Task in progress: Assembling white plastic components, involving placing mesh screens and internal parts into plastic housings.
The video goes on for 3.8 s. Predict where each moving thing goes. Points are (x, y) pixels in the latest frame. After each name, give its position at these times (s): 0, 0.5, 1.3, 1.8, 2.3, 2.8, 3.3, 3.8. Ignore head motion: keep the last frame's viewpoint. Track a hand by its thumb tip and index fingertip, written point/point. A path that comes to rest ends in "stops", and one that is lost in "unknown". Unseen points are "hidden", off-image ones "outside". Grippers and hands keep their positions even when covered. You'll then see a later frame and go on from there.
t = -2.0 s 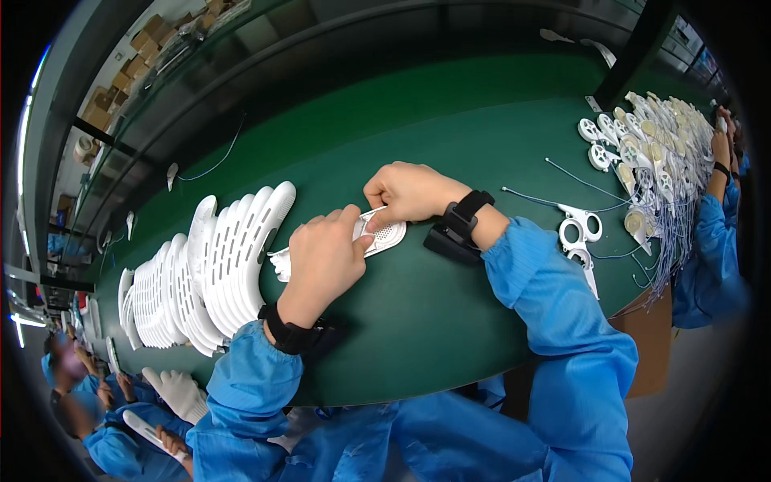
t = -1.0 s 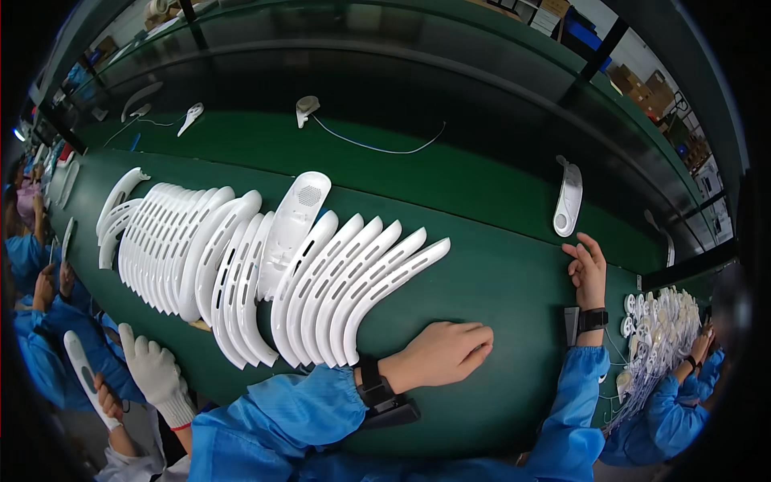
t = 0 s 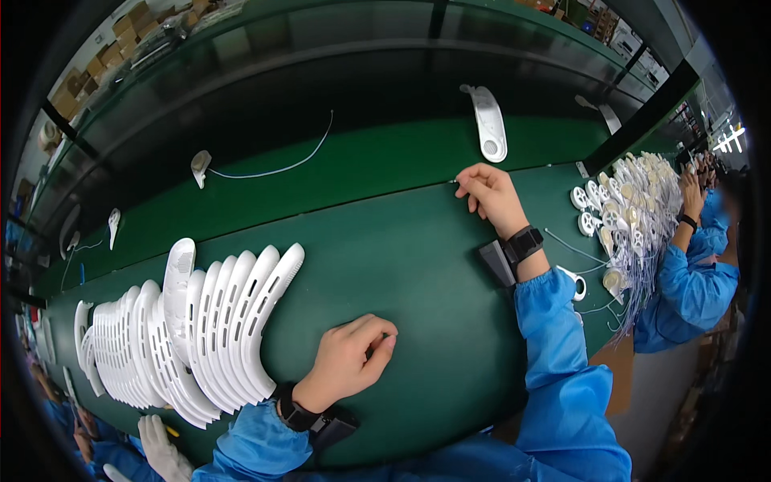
white plastic ring bracket: (579, 325) (579, 325) (579, 325) (579, 325) (581, 326) (521, 296) (425, 246) (400, 250)
left hand: (391, 338)/(390, 337) (385, 344)/(384, 342) (381, 348)/(382, 347) (382, 344)/(378, 346) (387, 338)/(383, 341) (409, 333)/(407, 333) (399, 329)/(398, 302) (383, 323)/(372, 291)
right hand: (461, 178)/(457, 181) (455, 180)/(450, 182) (451, 182)/(448, 185) (451, 176)/(446, 178) (577, 324)/(584, 293) (518, 301)/(529, 291) (427, 229)/(426, 245) (404, 249)/(407, 249)

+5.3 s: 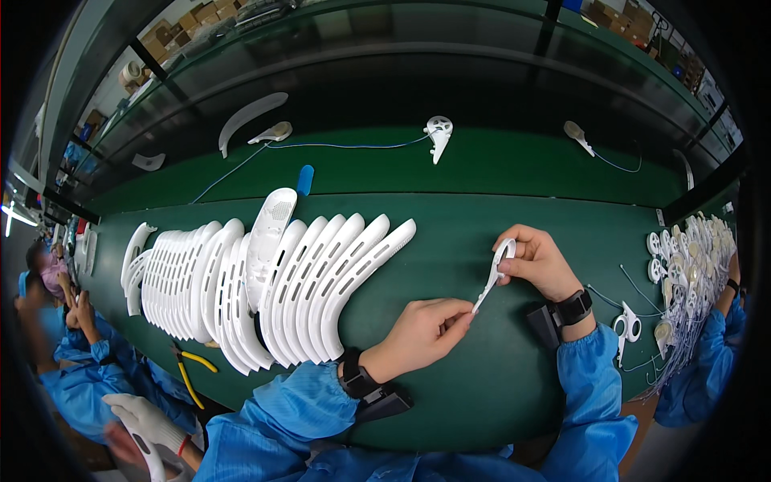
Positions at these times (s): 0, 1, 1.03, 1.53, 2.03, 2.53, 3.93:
white curved plastic housing: (248, 117) (248, 117) (248, 117) (248, 117) (248, 117) (248, 117) (459, 284)
white plastic ring bracket: (495, 272) (495, 276) (493, 276) (490, 281) (505, 281) (452, 151) (486, 347)
left hand: (470, 318)/(472, 312) (467, 323)/(464, 316) (467, 324)/(464, 317) (463, 329)/(464, 321) (462, 326)/(471, 318) (471, 320)/(478, 302) (452, 302)/(459, 280)
right hand: (498, 265)/(495, 250) (496, 271)/(494, 259) (496, 270)/(494, 259) (491, 272)/(492, 265) (496, 259)/(499, 268) (457, 136)/(430, 148) (495, 354)/(481, 345)

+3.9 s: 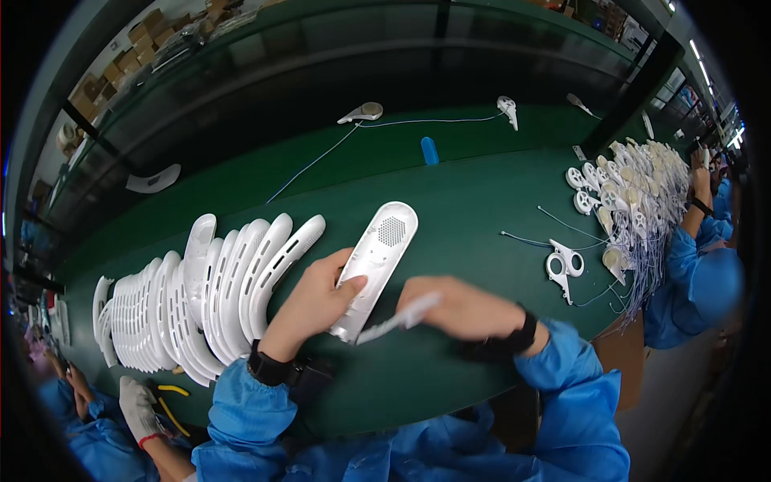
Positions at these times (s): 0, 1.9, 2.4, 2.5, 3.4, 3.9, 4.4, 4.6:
white curved plastic housing: (375, 265) (368, 268) (365, 268) (366, 264) (347, 254) (373, 165) (565, 102) (565, 102)
white plastic ring bracket: (404, 316) (388, 263) (391, 263) (390, 263) (380, 260) hidden hidden hidden
left hand: (363, 281)/(368, 260) (386, 282)/(374, 281) (386, 278)/(371, 281) (385, 279)/(367, 281) (382, 270)/(368, 246) (356, 272)/(336, 244) (347, 325)/(338, 305) (326, 311)/(321, 295)
right hand: (407, 318)/(392, 313) (406, 271)/(393, 244) (405, 266)/(406, 245) (402, 263)/(403, 245) (388, 254)/(402, 246) (435, 192)/(438, 200) (463, 141)/(467, 120) (460, 163)/(454, 155)

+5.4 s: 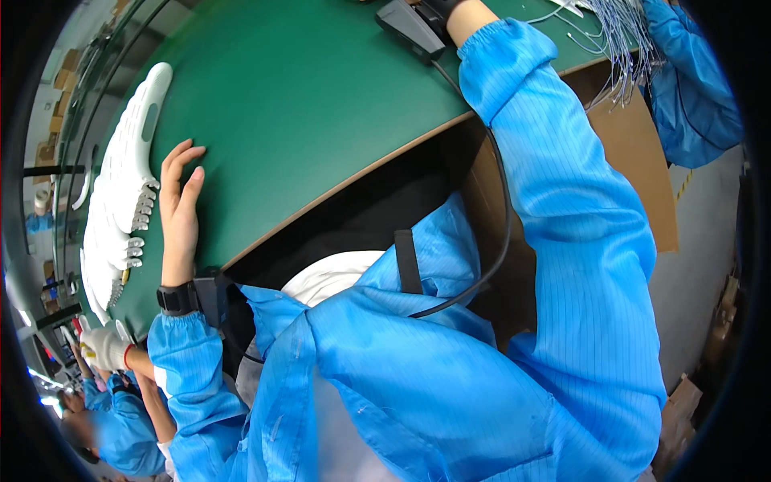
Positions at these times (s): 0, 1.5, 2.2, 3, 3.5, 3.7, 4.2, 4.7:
white curved plastic housing: hidden (99, 95) (99, 95) (99, 95) (99, 95) (99, 95) (116, 73) (113, 25)
white plastic ring bracket: hidden hidden hidden outside outside (197, 7) (118, 96) (151, 6)
left hand: (197, 170)/(202, 150) (227, 87)/(223, 87) (230, 78)/(228, 84) (228, 87)/(225, 94) (240, 79)/(240, 85) (231, 80)/(230, 85) (232, 78)/(231, 78) (219, 66)/(233, 70)
right hand: outside (282, 15)/(277, 17) (283, 20)/(284, 24) (464, 10)/outside outside outside (127, 112)/(128, 85) outside

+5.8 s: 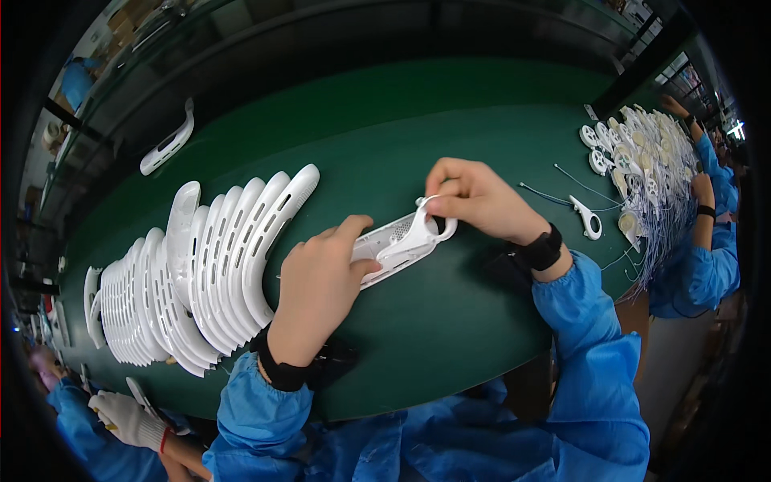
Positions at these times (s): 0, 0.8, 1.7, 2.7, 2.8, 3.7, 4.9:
white curved plastic housing: (373, 253) (370, 252) (383, 246) (396, 247) (395, 248) (393, 260) (452, 109)
white plastic ring bracket: (418, 234) (408, 240) (416, 237) (411, 245) (411, 246) (386, 252) hidden
left hand: (372, 263)/(366, 232) (399, 255)/(388, 251) (405, 255)/(397, 257) (401, 271)/(386, 271) (400, 272)/(382, 274) (383, 265)/(362, 249) (369, 241)/(363, 223)
right hand: (428, 206)/(432, 201) (419, 253)/(421, 235) (426, 252)/(430, 235) (418, 258)/(409, 231) (420, 261)/(408, 231) (389, 252)/(401, 236) (493, 150)/(497, 169)

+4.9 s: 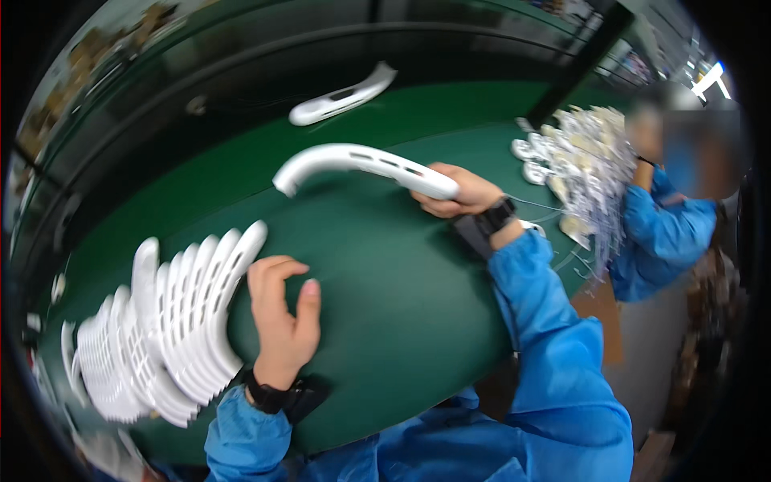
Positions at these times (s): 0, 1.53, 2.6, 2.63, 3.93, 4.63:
white curved plastic housing: (361, 160) (546, 86) (546, 86) (546, 86) (546, 86) hidden
white curved plastic housing: (343, 100) (424, 96) (336, 286) (337, 287) (360, 328) (347, 262)
white plastic ring bracket: (534, 229) (534, 229) (524, 225) (523, 226) (354, 278) (337, 344)
left hand: (310, 286)/(301, 271) (294, 277)/(292, 272) (293, 314)/(294, 293) (295, 309)/(297, 288) (336, 345)/(349, 302) (301, 301)/(300, 266)
right hand: (417, 181)/(423, 198) (338, 117)/(333, 102) (524, 237)/(517, 224) (524, 234)/(517, 222) (356, 262)/(349, 258) (336, 329)/(319, 324)

